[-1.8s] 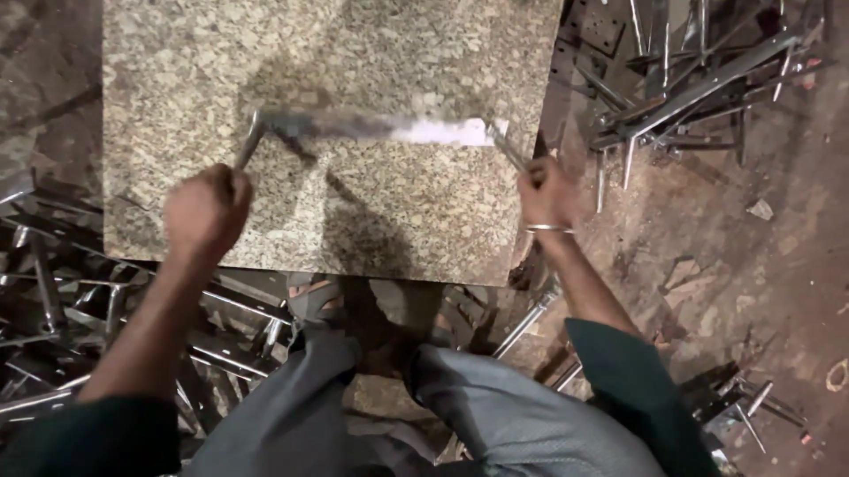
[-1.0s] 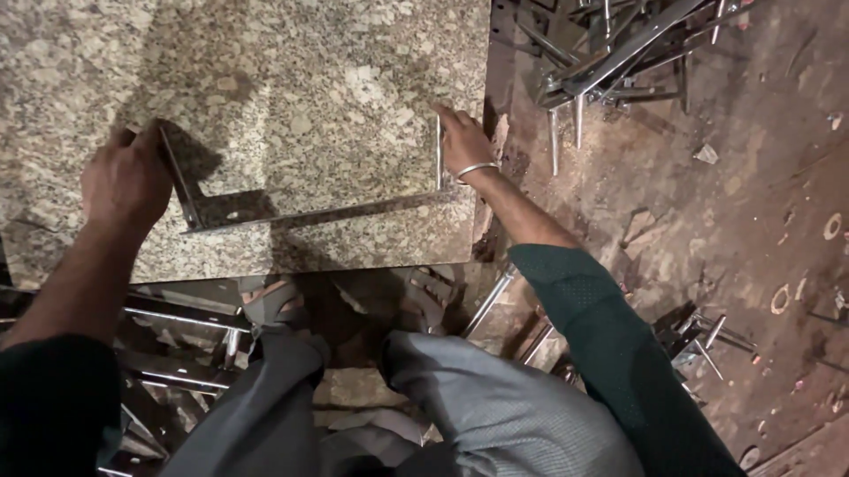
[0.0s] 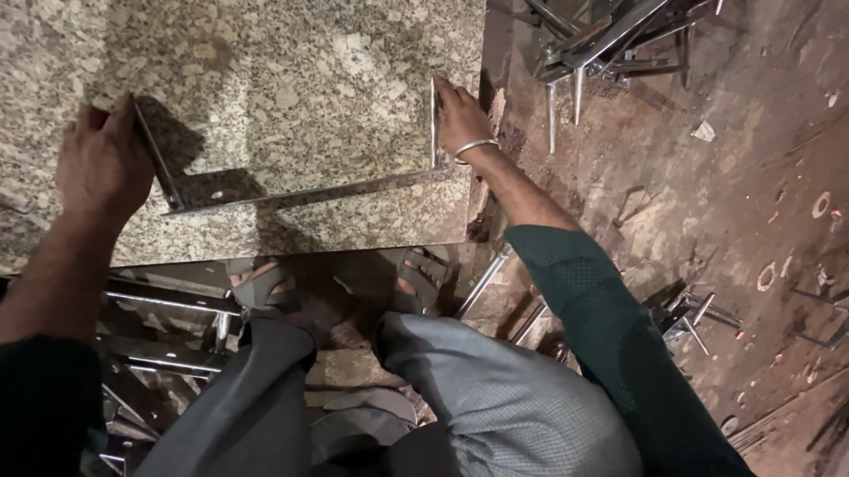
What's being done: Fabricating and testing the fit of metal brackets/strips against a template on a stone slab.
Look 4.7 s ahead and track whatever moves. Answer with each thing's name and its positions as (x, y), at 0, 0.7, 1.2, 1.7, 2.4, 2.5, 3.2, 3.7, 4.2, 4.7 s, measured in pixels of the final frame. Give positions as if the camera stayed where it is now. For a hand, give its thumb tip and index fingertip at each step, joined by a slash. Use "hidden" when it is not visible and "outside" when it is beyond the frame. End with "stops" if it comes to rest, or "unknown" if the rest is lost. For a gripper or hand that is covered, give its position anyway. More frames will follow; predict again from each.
steel bracket with two rod legs: (305, 192) (260, 132) (263, 134) (261, 134) (289, 133) (277, 122) (300, 152) (296, 155) (289, 156) (298, 153)
left hand: (135, 130)/(129, 96) (123, 99)/(36, 37) (109, 91)/(51, 20) (107, 94)/(50, 26) (128, 129)/(122, 121) (134, 141)/(135, 141) (240, 279)/(258, 267) (219, 288)/(243, 250) (219, 273)/(234, 253) (235, 268)/(238, 262)
right hand: (448, 110)/(438, 72) (424, 78)/(418, 30) (430, 68)/(414, 15) (429, 70)/(412, 12) (432, 72)/(445, 62) (454, 79)/(453, 94) (292, 221)/(237, 180) (419, 124)/(409, 76) (298, 188)/(276, 140) (259, 165)/(265, 160)

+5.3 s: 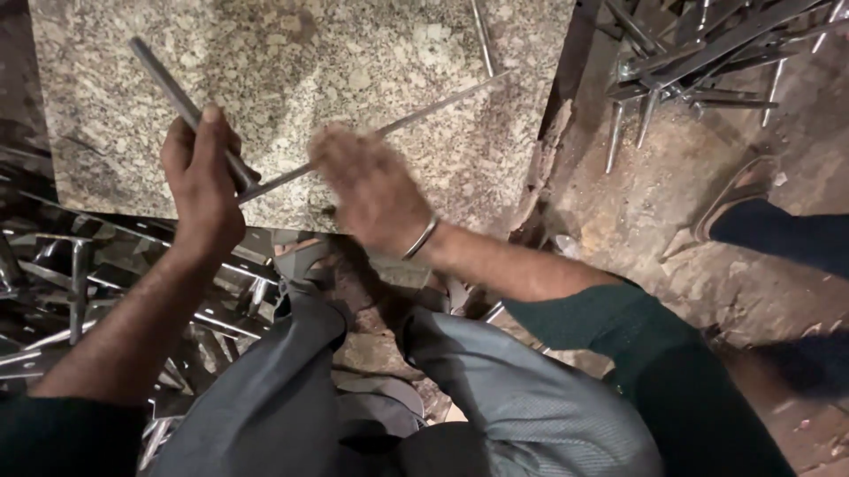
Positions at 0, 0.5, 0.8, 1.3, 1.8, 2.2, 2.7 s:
steel bracket with two rod legs: (378, 134) (365, 130) (354, 134) (365, 123) (366, 133) (363, 134) (367, 126)
left hand: (215, 113)/(224, 132) (193, 101)/(204, 119) (189, 100)/(210, 118) (241, 131)/(206, 91) (242, 164)/(221, 159) (241, 174)/(232, 165) (216, 141)/(247, 169)
right hand: (336, 190)/(321, 144) (442, 131)/(454, 80) (479, 90)/(487, 69) (478, 112)/(499, 96) (485, 124)/(501, 110) (492, 128)/(494, 113) (552, 98)/(526, 125)

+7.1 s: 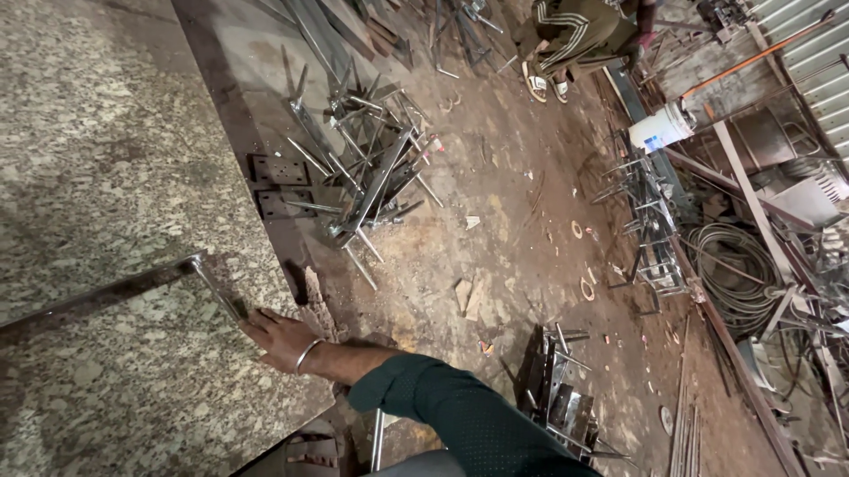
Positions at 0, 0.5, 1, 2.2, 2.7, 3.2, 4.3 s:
steel bracket with two rod legs: (73, 302) (64, 307) (40, 315) (58, 297) (157, 376) (157, 400) (156, 410)
right hand: (263, 361)/(242, 320) (262, 362)/(240, 319) (272, 344)/(249, 306) (249, 299)/(259, 279) (277, 277)/(284, 272) (277, 329)/(272, 317) (281, 335)/(290, 327)

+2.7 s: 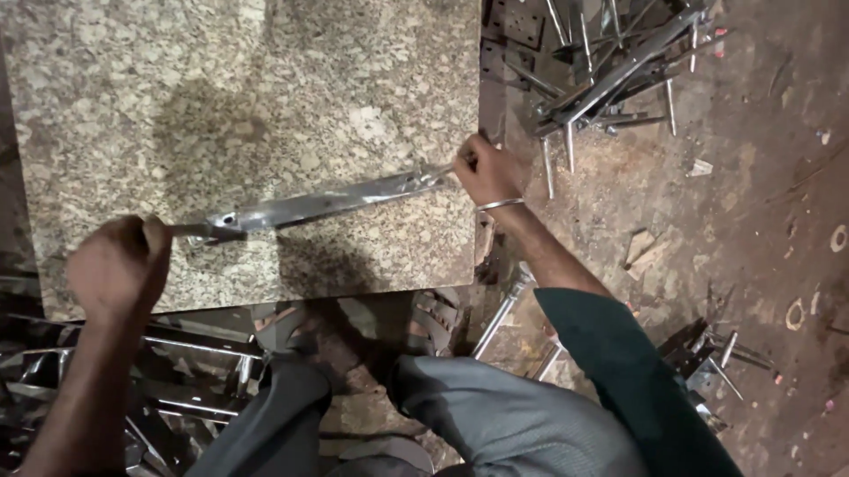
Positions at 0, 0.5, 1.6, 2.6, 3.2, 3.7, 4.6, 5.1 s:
steel bracket with two rod legs: (332, 201) (321, 219) (316, 227) (305, 216) (283, 215) (277, 213) (283, 254) (260, 241)
left hand: (156, 228)/(144, 254) (182, 260)/(183, 262) (198, 256)/(179, 261) (173, 247)/(206, 266) (128, 248)/(169, 262) (174, 243)/(137, 228) (318, 261)/(307, 246) (297, 246)/(287, 228)
right hand: (456, 159)/(465, 156) (431, 208)/(431, 194) (432, 215)/(442, 212) (452, 265)/(428, 237) (437, 245)/(426, 244) (410, 240)/(393, 228) (404, 262)/(388, 259) (415, 265)/(389, 244)

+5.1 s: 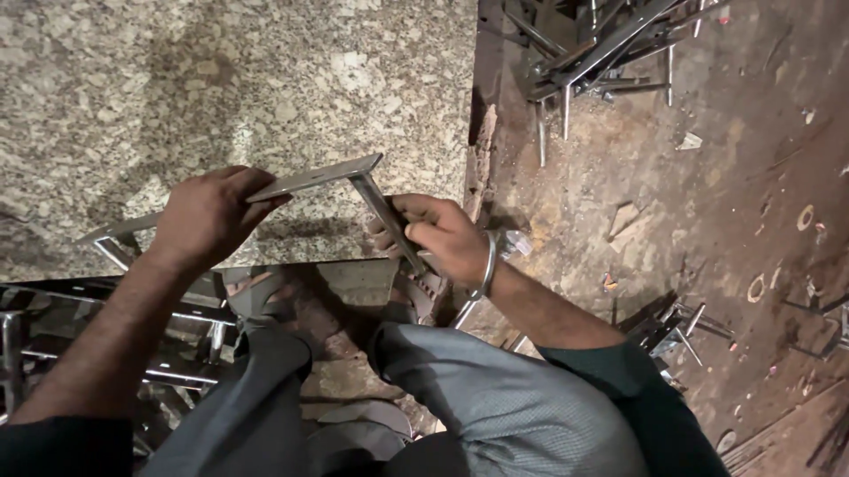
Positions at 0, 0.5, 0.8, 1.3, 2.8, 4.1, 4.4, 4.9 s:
steel bracket with two rod legs: (239, 197) (240, 200) (261, 192) outside hidden hidden hidden outside
steel bracket with two rod legs: hidden hidden hidden hidden outside outside outside (143, 199)
left hand: (280, 205)/(269, 184) (284, 208)/(275, 188) (288, 202)/(278, 181) (202, 198)/(183, 180) (41, 449)/outside outside outside (45, 187)/(141, 250)
right hand: (409, 230)/(381, 206) (396, 212)/(391, 225) (397, 201)/(391, 222) (695, 78)/(656, 91) (431, 192)/(414, 162) (379, 231)/(366, 195) (372, 225)/(358, 189) (411, 119)/(422, 82)

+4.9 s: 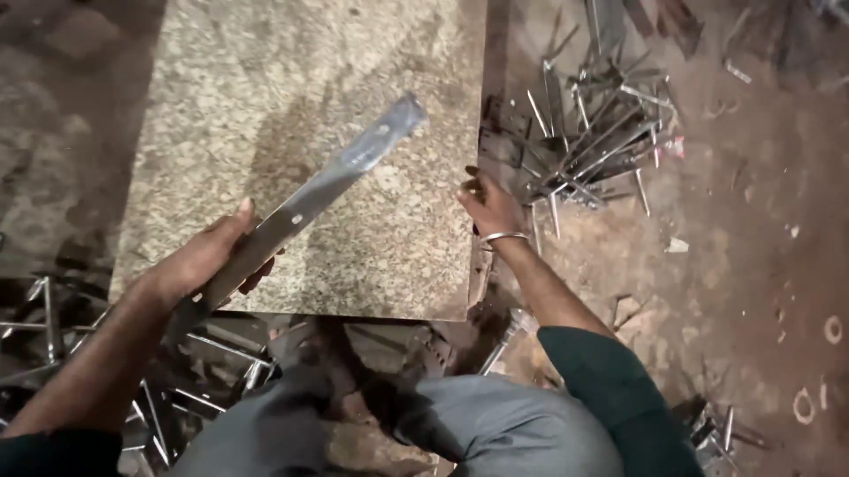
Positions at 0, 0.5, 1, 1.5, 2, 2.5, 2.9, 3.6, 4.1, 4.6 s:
steel bracket with two rod legs: (302, 208) (341, 207) (345, 157) (296, 136) (320, 120) (337, 142) (326, 132) (326, 131) (326, 134) (334, 138)
left hand: (243, 199)/(270, 254) (324, 226)/(312, 225) (238, 170)/(229, 171) (167, 149)/(176, 158) (428, 192)/(422, 192) (225, 172)/(213, 186) (224, 189)/(215, 192) (233, 242)/(223, 222) (232, 240)/(225, 219) (238, 225)/(224, 221)
right hand: (458, 193)/(467, 171) (455, 202)/(450, 211) (451, 192)/(451, 188) (433, 200)/(431, 192) (439, 164)/(422, 173) (457, 185)/(454, 174) (449, 198)/(453, 187) (442, 235)/(445, 199) (441, 238)/(443, 202) (441, 230)/(445, 195)

